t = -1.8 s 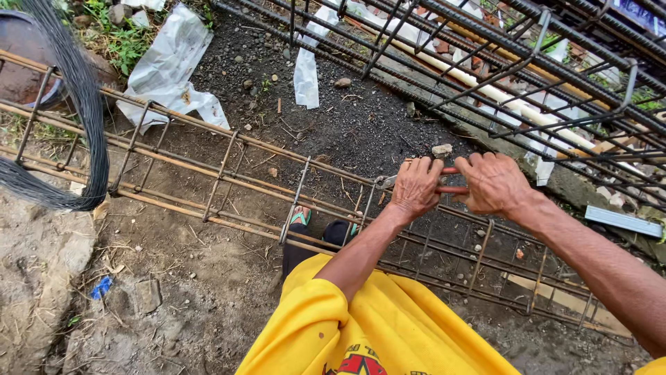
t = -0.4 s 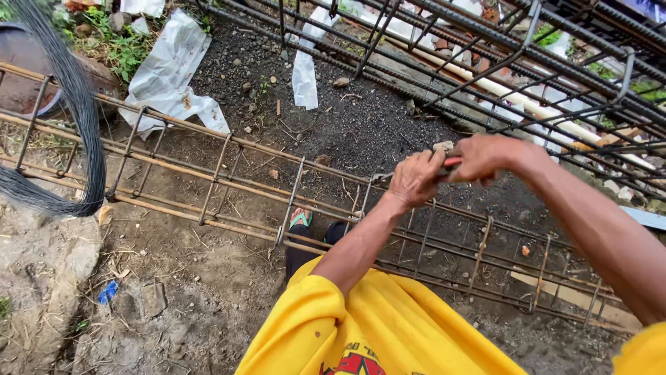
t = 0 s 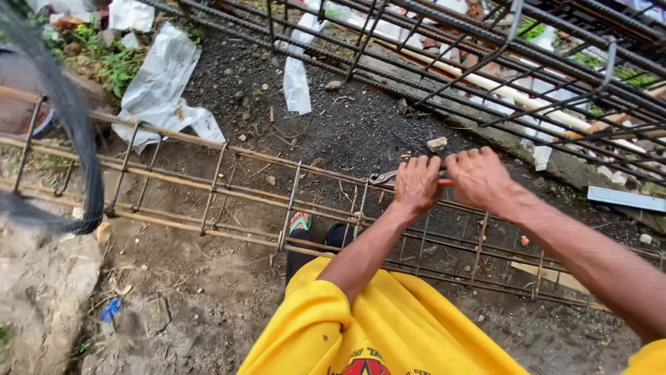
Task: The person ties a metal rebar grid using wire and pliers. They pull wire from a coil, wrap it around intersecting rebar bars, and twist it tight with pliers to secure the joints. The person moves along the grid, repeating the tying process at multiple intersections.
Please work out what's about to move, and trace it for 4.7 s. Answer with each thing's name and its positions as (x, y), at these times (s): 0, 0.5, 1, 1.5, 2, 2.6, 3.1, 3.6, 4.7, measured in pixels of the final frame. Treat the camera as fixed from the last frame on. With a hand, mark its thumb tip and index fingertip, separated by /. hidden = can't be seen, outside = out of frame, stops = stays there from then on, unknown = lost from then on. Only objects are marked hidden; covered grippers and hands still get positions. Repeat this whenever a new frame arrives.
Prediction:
red-handled pliers: (416, 179) (415, 183) (382, 197) (396, 223) (449, 227) (474, 277) (496, 322) (479, 313) (441, 353)
bent bundle of grey tie wire: (88, 219) (88, 219) (88, 219) (80, 217) (112, 224) (326, 258) (113, 260) (225, 299) (281, 263)
left hand: (438, 185)/(434, 172) (446, 189)/(438, 180) (143, 140)/(103, 131) (126, 215)/(78, 165) (146, 206)/(107, 156) (336, 235)/(333, 201) (231, 213)/(207, 185) (254, 267)/(255, 251) (282, 265)/(285, 262)
right hand: (465, 185)/(459, 171) (450, 199)/(461, 187) (388, 228)/(392, 229) (392, 245)/(396, 251) (424, 247)/(420, 260) (454, 300)/(451, 310) (481, 344)/(481, 368) (460, 335)/(457, 352) (421, 363)/(415, 374)

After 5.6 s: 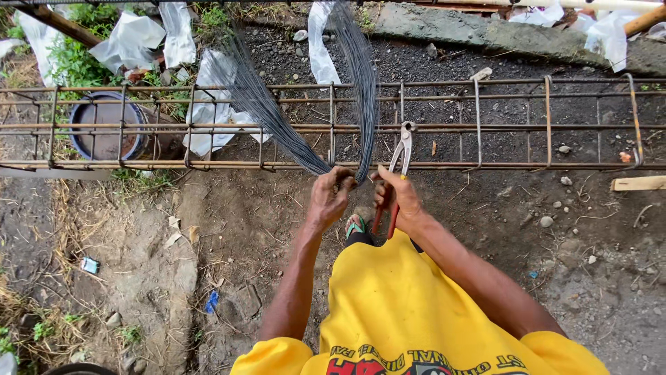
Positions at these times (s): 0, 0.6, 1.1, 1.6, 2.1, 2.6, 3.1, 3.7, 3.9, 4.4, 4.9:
red-handled pliers: (394, 180) (408, 177) (391, 188) (406, 200) (455, 216) outside (542, 258) (602, 280) (599, 277) (575, 280) (619, 189)
bent bundle of grey tie wire: (346, 177) (346, 178) (347, 179) (344, 179) (349, 176) (348, 176) (359, 183) stops
single strand of tie wire: hidden hidden hidden hidden hidden hidden hidden (565, 207) (543, 163) (544, 164) (565, 211)
left hand: (350, 179)/(353, 179) (357, 184)/(360, 183) (357, 184)/(360, 183) (351, 183)/(348, 180) (376, 178)/(356, 180) (371, 177)/(356, 187) (546, 180)/(574, 184) (511, 141)/(543, 167) (509, 137)/(554, 142) (537, 145)/(555, 155) (547, 213)/(563, 233)
right hand: (379, 166)/(373, 177) (394, 173)/(391, 181) (373, 172)/(375, 180) (390, 182)/(389, 191) (440, 196)/(434, 211) outside (546, 256)/(538, 255) (605, 271)/(592, 258) (585, 275)/(594, 285) (561, 261)/(555, 279) (596, 183)/(579, 186)

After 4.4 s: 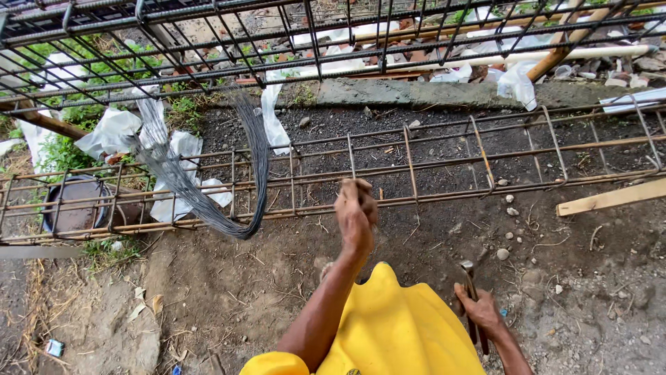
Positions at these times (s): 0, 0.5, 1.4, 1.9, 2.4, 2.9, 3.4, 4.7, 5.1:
red-handled pliers: (475, 306) (411, 212) (386, 224) (392, 222) (402, 232) (402, 246) (395, 250) (379, 224) (379, 223)
single strand of tie wire: (359, 198) (388, 236) (373, 231) (365, 232) (374, 220) (379, 232) (375, 236) (358, 209) (360, 207)
left hand: (346, 183)/(369, 190) (383, 240)/(402, 257) (374, 233)/(388, 257) (360, 240)/(377, 246) (367, 204)/(370, 189) (369, 221)/(348, 195) (368, 225)/(367, 213) (354, 194)/(353, 198) (351, 191)/(354, 199)
right hand: (458, 288)/(459, 307) (391, 209)/(387, 213) (370, 221)/(370, 228) (368, 221)/(367, 234) (381, 227)/(374, 226) (383, 245)/(382, 242) (379, 245)/(379, 245) (367, 217)/(366, 215) (367, 216)/(367, 215)

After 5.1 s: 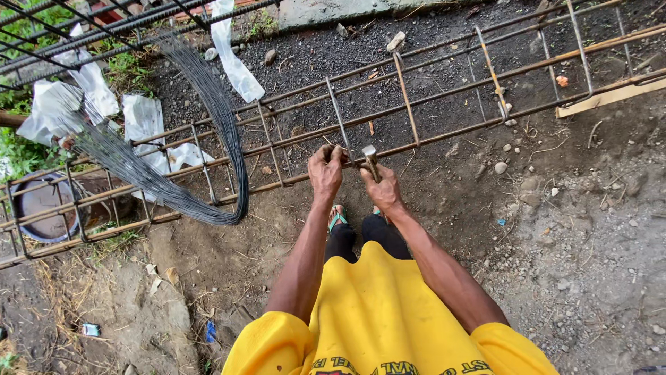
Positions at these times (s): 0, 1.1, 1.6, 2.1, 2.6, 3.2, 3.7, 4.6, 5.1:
red-handled pliers: (376, 175) (367, 169) (368, 179) (370, 184) (373, 182) (358, 171) (360, 172) (365, 191) (375, 217)
left hand: (339, 147)/(344, 155) (340, 156)/(343, 161) (351, 162)/(355, 160) (353, 156)/(344, 157) (356, 157)/(352, 165) (352, 155)/(348, 165) (356, 159)/(350, 174) (353, 164)/(346, 173) (357, 158)/(338, 158)
right hand: (362, 170)/(361, 167) (354, 162)/(355, 174) (353, 164)/(352, 170) (357, 173)/(359, 179) (360, 170)/(359, 174) (346, 172)/(354, 171) (354, 180)/(356, 166) (358, 169)/(357, 181) (363, 185)/(363, 196)

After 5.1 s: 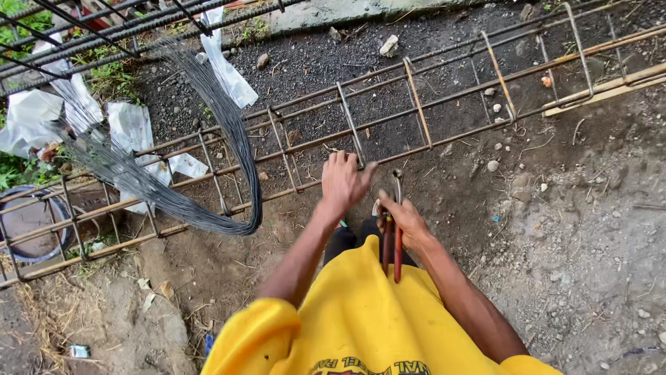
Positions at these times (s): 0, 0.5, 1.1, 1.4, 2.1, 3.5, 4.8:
red-handled pliers: (393, 224) (377, 222) (377, 227) (377, 226) (383, 227) (380, 215) (425, 217)
left hand: (375, 166)/(355, 167) (365, 190)/(360, 198) (365, 189)/(363, 195) (364, 191)/(361, 198) (366, 162)/(367, 176) (400, 186)/(388, 200) (418, 195)/(417, 183)
right hand: (380, 192)/(381, 204) (362, 214)/(372, 202) (376, 217)/(364, 202) (374, 215)/(359, 198) (377, 215)/(363, 209) (380, 245)/(386, 237) (414, 237)/(416, 257)

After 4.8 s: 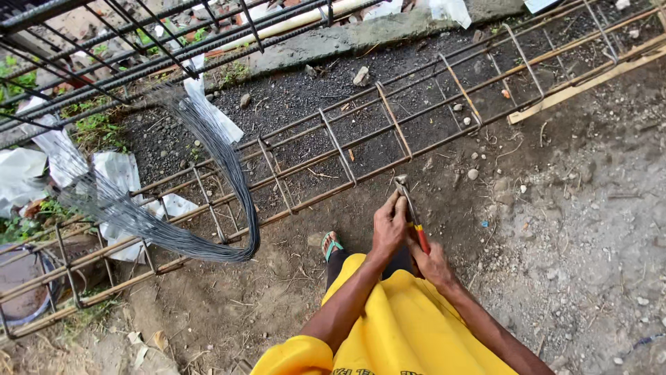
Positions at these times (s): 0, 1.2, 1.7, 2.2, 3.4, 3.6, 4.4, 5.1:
red-handled pliers: (414, 219) (508, 173) (534, 162) (559, 163) (642, 121) (660, 120) (645, 99) (637, 76)
left hand: (405, 197)/(402, 187) (473, 152)/(480, 149) (460, 150)/(453, 130) (467, 132)/(458, 138) (585, 78)/(570, 76) (648, 49)/(595, 64) (599, 75)/(576, 90) (580, 72)/(580, 78)
right hand: (407, 239)/(412, 258) (496, 166)/(493, 170) (514, 150)/(506, 147) (540, 150)/(534, 152) (626, 103)/(623, 103) (637, 103)/(634, 109) (634, 98)/(627, 104) (635, 80)/(625, 80)

